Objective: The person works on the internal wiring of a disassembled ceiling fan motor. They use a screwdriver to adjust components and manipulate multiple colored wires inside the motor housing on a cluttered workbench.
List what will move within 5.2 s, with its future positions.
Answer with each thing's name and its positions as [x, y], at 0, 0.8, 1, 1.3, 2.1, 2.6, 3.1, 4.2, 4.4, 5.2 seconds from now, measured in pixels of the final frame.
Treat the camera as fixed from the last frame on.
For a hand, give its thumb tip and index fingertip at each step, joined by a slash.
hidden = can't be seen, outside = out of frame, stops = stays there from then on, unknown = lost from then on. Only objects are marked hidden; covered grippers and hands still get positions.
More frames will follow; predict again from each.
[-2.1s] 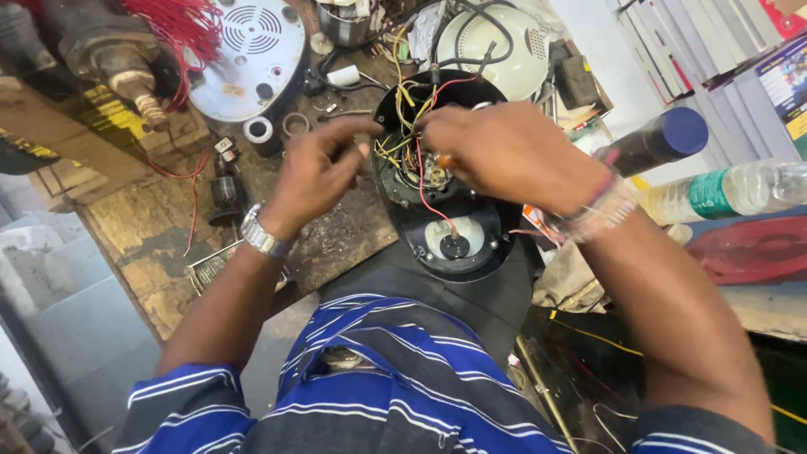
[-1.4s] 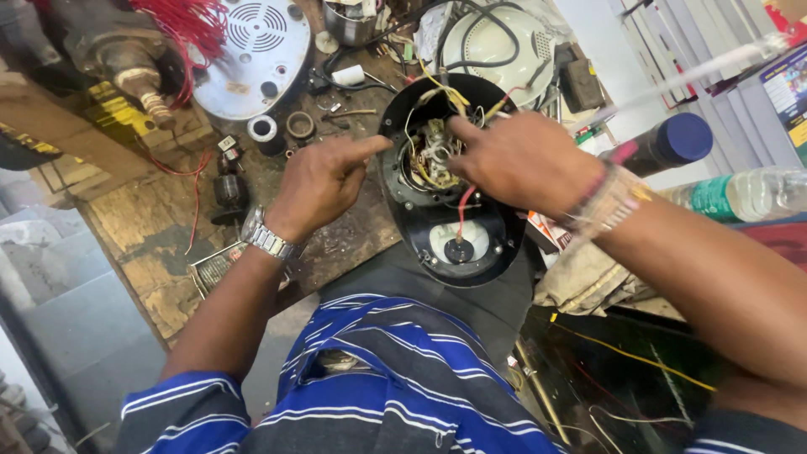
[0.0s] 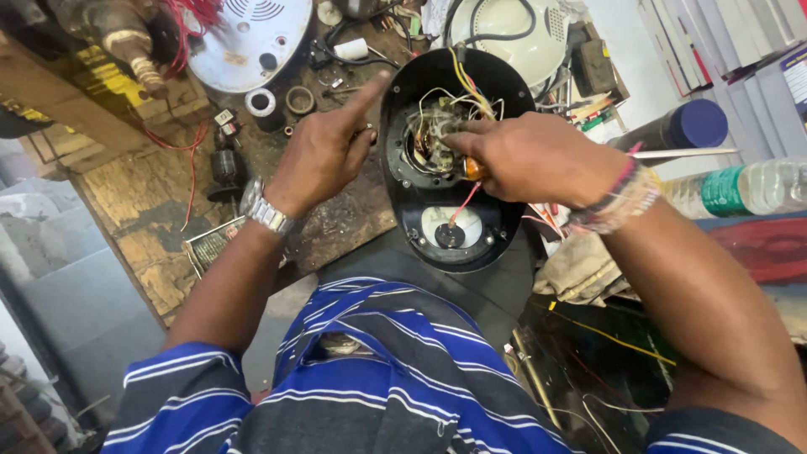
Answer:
orange-handled screwdriver: [555, 161] [324, 33] [354, 37] [361, 20] [359, 72] [362, 74] [364, 65] [391, 28] [389, 30] [382, 33]
black motor housing with wiring: [454, 161] [456, 167] [456, 167] [456, 167] [459, 163] [461, 162] [465, 155] [483, 140] stops
left hand: [368, 135]/[381, 87] [368, 77]/[372, 77] [375, 71]/[376, 87] [369, 46]/[388, 67] [394, 113]/[393, 85] [397, 111]/[395, 84] [401, 97]/[399, 76] [433, 70]/[427, 54] [431, 70]/[426, 54] [421, 74]/[418, 57]
right hand: [489, 186]/[446, 130] [395, 92]/[401, 35] [390, 98]/[385, 50] [403, 56]/[397, 25] [427, 141]/[418, 132] [425, 107]/[422, 104] [417, 111]/[430, 117] [442, 83]/[452, 89] [439, 83]/[449, 89] [427, 85]/[435, 82]

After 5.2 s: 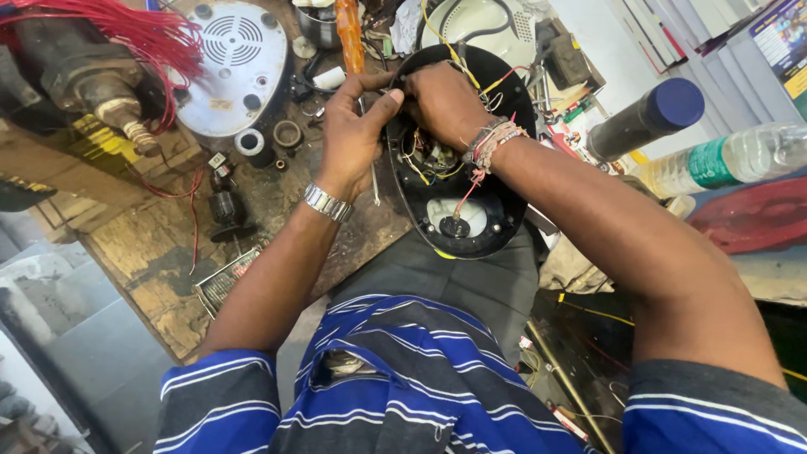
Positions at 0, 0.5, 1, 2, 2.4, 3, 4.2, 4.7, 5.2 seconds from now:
orange-handled screwdriver: [354, 63] [357, 61] [361, 63] [344, 82] [321, 63] [438, 42] [407, 57] [413, 58] [429, 53]
black motor housing with wiring: [462, 151] [463, 149] [469, 145] [452, 161] [436, 166] stops
left hand: [397, 96]/[393, 80] [402, 93]/[397, 77] [405, 96]/[398, 81] [383, 115]/[378, 98] [365, 103]/[369, 95] [410, 102]/[409, 64] [400, 106]/[393, 94] [400, 110]/[396, 96] [402, 108]/[407, 91]
right hand: [406, 103]/[413, 99] [419, 96]/[426, 99] [410, 93]/[418, 92] [397, 112]/[404, 110] [412, 87]/[407, 52] [416, 61]/[433, 12] [395, 73]/[393, 20] [403, 75]/[402, 24] [412, 63]/[424, 12]

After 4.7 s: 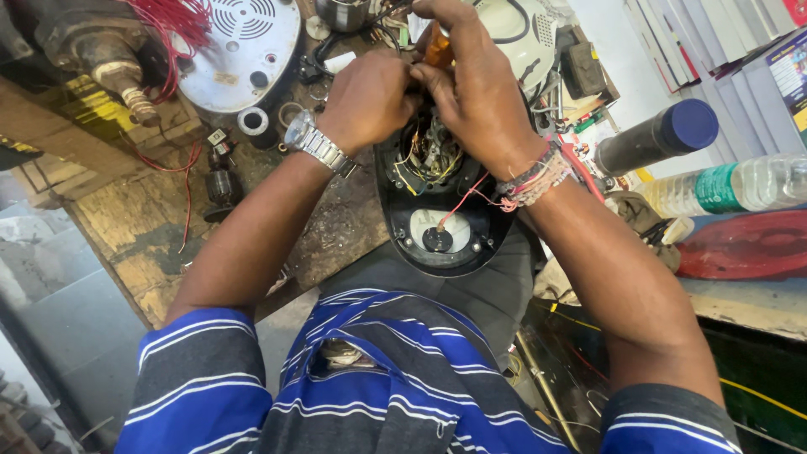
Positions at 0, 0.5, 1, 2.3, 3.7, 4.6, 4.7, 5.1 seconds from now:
orange-handled screwdriver: [436, 50] [453, 46] [455, 46] [448, 56] [446, 49] [440, 43] stops
left hand: [413, 103]/[410, 88] [415, 102]/[422, 84] [419, 103]/[425, 85] [416, 102]/[424, 80] [408, 87]/[407, 60] [423, 88]/[422, 43] [429, 95]/[424, 47] [421, 82]/[418, 52]
right hand: [423, 67]/[430, 12] [434, 55]/[454, 2] [435, 63]/[451, 10] [430, 62]/[449, 4] [431, 64]/outside [424, 58]/outside [424, 62]/outside [428, 64]/outside

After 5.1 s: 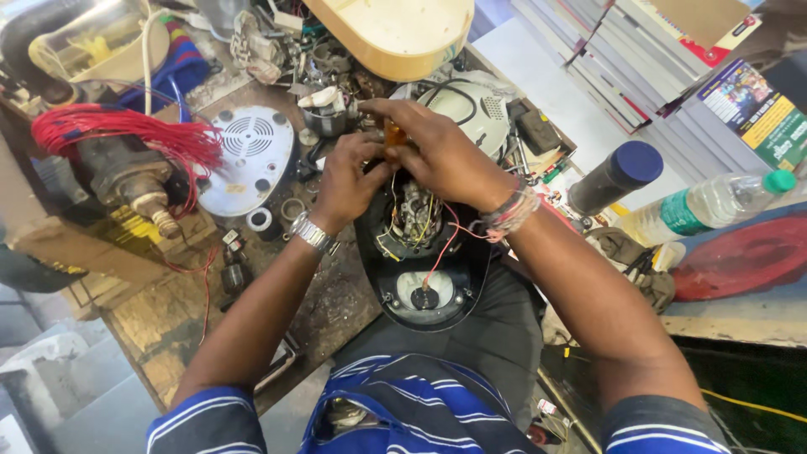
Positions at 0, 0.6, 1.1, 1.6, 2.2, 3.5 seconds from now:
left hand: [393, 166]/[387, 145] [406, 168]/[393, 133] [405, 159]/[397, 134] [412, 169]/[398, 144] [403, 163]/[398, 138] [370, 151]/[376, 133]
right hand: [388, 156]/[369, 100] [387, 145]/[417, 120] [392, 150]/[394, 124] [381, 141]/[399, 123] [388, 154]/[391, 125] [389, 144]/[395, 114]

